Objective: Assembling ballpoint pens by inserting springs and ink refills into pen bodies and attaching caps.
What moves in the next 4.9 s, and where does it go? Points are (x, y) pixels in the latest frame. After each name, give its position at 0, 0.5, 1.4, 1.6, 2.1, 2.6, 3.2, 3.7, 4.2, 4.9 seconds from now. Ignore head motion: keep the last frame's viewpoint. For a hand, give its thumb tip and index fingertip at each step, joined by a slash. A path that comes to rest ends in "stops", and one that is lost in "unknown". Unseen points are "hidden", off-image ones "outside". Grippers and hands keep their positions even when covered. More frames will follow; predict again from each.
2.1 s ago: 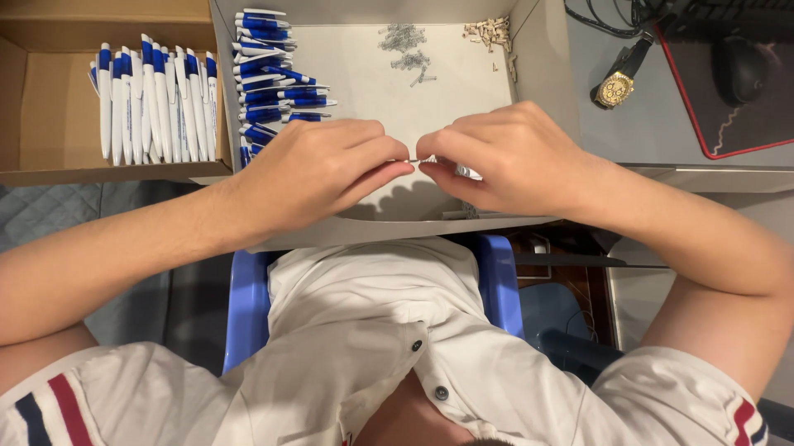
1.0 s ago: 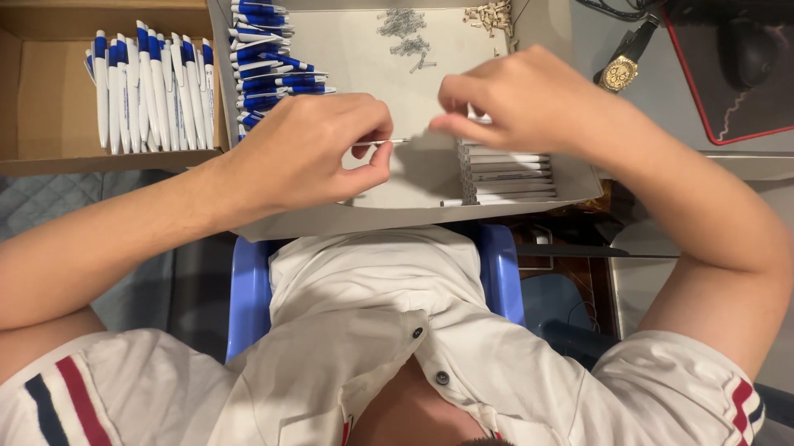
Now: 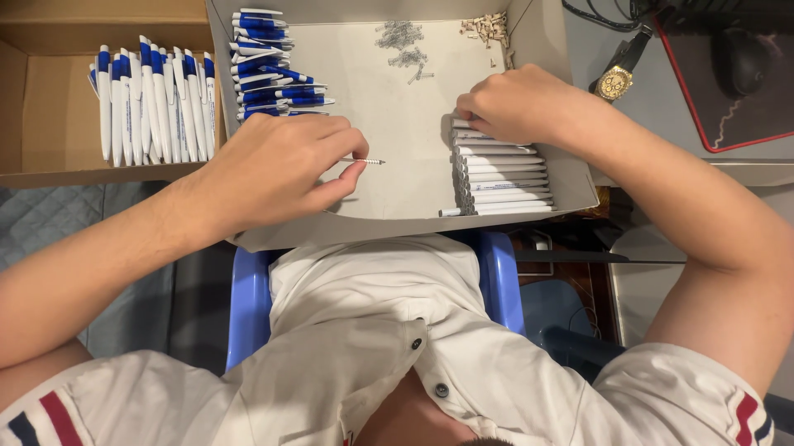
thin ink refill with spring: (352, 160) (353, 155) (367, 156) (370, 154) (375, 153) (389, 159) hidden hidden hidden hidden
white pen barrel: (478, 118) (465, 112) (427, 158) (427, 153) (424, 151) (411, 159) (414, 164) (398, 172) (397, 177) (398, 179)
left hand: (354, 161)/(349, 161) (354, 155)/(348, 153) (375, 159)/(373, 152) (377, 156)/(376, 148) (386, 157)/(390, 142) (395, 160)/(391, 152) (389, 160)/(377, 153) (389, 163)/(377, 158) (380, 153)/(372, 164) (371, 157)/(389, 165)
right hand: (479, 119)/(477, 119) (467, 120)/(465, 100) (424, 165)/(410, 152) (425, 162)/(411, 144) (421, 162)/(412, 141) (415, 165)/(442, 156) (466, 60)/(472, 48) (477, 61)/(482, 57) (514, 54)/(508, 58) (517, 56)/(507, 61)

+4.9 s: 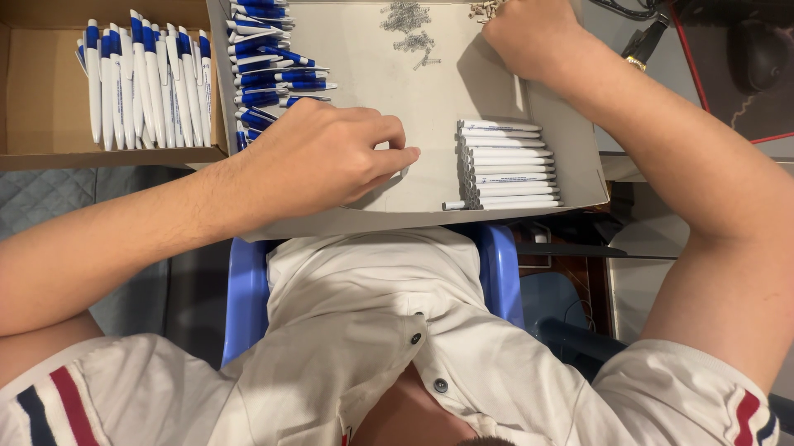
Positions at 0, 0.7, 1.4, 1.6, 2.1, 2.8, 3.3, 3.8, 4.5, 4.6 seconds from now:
white pen barrel: (403, 170) (409, 162) (414, 154) (414, 159) (411, 166) stops
small beige click plunger: hidden hidden (421, 149) (419, 154) (414, 164) (410, 161) hidden hidden hidden hidden
left hand: (376, 146)/(395, 154) (390, 155)/(412, 152) (409, 165)/(411, 165) (411, 166)/(412, 168) (412, 169)/(417, 172) (406, 167)/(406, 175) (288, 70)/(280, 73) (285, 110)/(280, 101) (279, 88)/(294, 93) (279, 89)/(295, 96)
right hand: (527, 43)/(517, 47) (499, 28)/(497, 32) (432, 146)/(427, 140) (427, 152)/(428, 142) (424, 161)/(420, 162) (427, 148)/(420, 156) (416, 158)/(414, 146) (422, 162)/(409, 144) (421, 162)/(402, 152) (421, 161)/(400, 150)

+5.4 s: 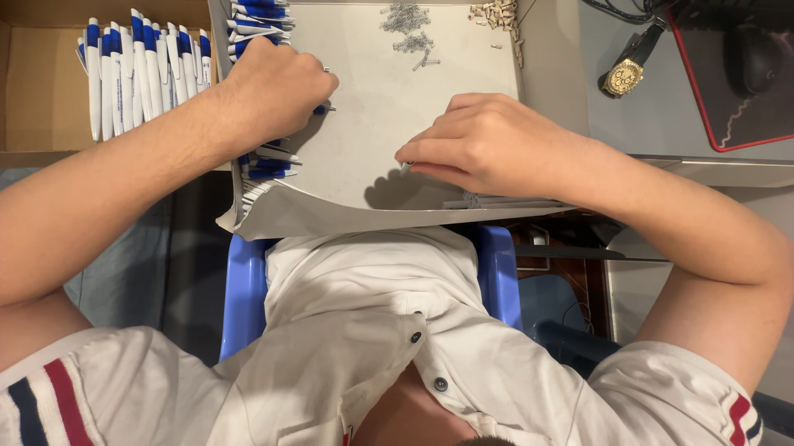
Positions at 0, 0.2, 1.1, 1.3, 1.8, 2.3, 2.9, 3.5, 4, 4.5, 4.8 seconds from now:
white pen barrel: (404, 167) (407, 170) hidden hidden (442, 162) (444, 155) (444, 157) (449, 163) (452, 162) (456, 163) (445, 144)
blue pen cap with white clip: hidden hidden (380, 134) (391, 145) (399, 151) (405, 153) (407, 158) (411, 160) (414, 162) (395, 151) (382, 143)
left hand: (286, 91)/(299, 95) (292, 90)/(305, 91) (372, 148)/(384, 121) (383, 158)/(393, 128) (388, 161)/(396, 135) (393, 164)/(392, 144) (394, 162)/(395, 152) (371, 150)/(400, 146) (387, 152)/(386, 161) (387, 155)/(393, 161) (384, 153)/(385, 136)
right hand: (412, 166)/(405, 155) (414, 169)/(399, 162) (423, 139)/(403, 122) (421, 140)/(409, 125) (423, 145)/(413, 136) (421, 151)/(428, 143) (414, 167)/(431, 143) (416, 171)/(450, 156) (422, 174)/(447, 156) (422, 183)/(431, 147) (450, 167)/(444, 133)

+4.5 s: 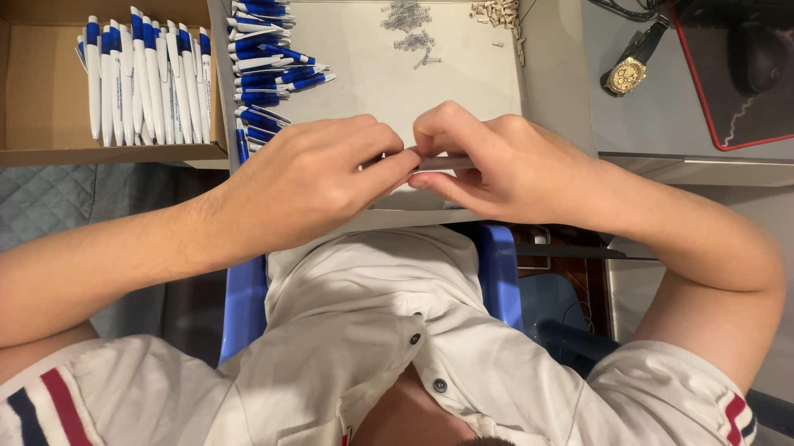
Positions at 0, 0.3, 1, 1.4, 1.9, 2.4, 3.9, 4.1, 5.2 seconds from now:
white pen barrel: (457, 162) (446, 144) (446, 177) (445, 162) (451, 157) (457, 157) (460, 163) (461, 165) (454, 164)
blue pen cap with white clip: (396, 150) (382, 142) (360, 185) (358, 165) (365, 155) (371, 165) (377, 168) (376, 167) (361, 168)
left hand: (388, 154)/(393, 160) (384, 152)/(385, 135) (376, 186)/(383, 171) (377, 166)/(385, 156) (387, 160)/(387, 142) (389, 173)/(391, 160) (397, 173)/(403, 151) (396, 173)/(401, 159) (390, 178)/(390, 164)
right hand: (422, 183)/(431, 146) (451, 166)/(445, 132) (502, 158)/(493, 156) (488, 155)/(482, 150) (492, 163)/(489, 151) (505, 149)/(492, 142) (522, 144)/(499, 177) (531, 151)/(499, 182) (534, 155)/(507, 175)

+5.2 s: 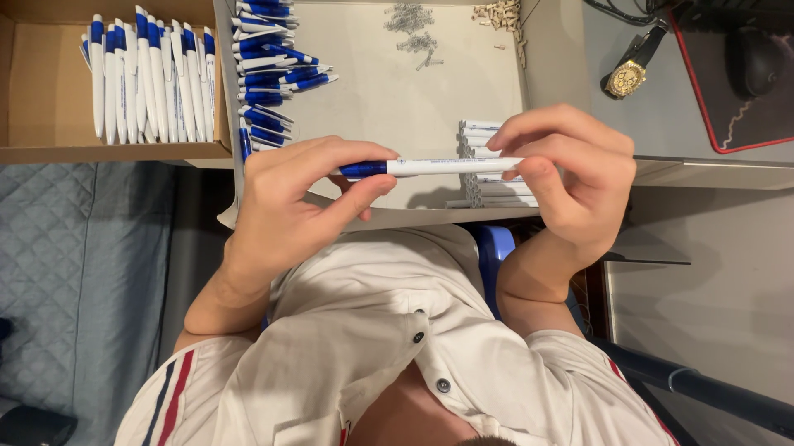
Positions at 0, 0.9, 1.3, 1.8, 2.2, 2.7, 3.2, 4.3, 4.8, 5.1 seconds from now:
left hand: (391, 178)/(390, 164) (376, 170)/(374, 183) (380, 172)/(373, 182) (398, 182)/(393, 166) (403, 189)/(397, 166) (404, 186)/(400, 161) (398, 183)/(396, 159) (384, 169)/(384, 147) stops
right hand: (534, 156)/(506, 176) (513, 144)/(532, 133) (519, 154)/(525, 148) (538, 156)/(531, 168) (545, 156)/(538, 190) (541, 168)/(518, 190) (517, 151)/(515, 143) (515, 133)/(523, 144) (508, 142)/(516, 138) (506, 140)/(513, 140)

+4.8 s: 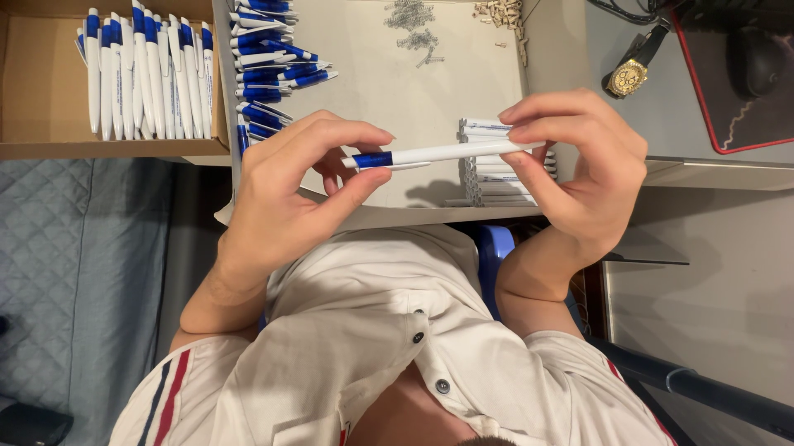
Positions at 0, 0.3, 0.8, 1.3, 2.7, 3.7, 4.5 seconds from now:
white pen barrel: (464, 151) (463, 151) (460, 149) (447, 153) hidden hidden hidden
blue pen cap with white clip: (371, 160) (370, 160) (368, 157) (354, 151) hidden hidden hidden
left hand: (387, 168)/(382, 147) (385, 167)/(381, 146) (384, 165)/(380, 145) (369, 157)/(359, 145) outside (160, 62)/(162, 24) (133, 72)/(146, 80)
right hand: (509, 140)/(517, 136) (506, 138)/(514, 139) (504, 132)/(509, 137) (488, 149)/(489, 144) (520, 140)/(508, 151) (553, 172)/(555, 163) (553, 169)/(551, 161)

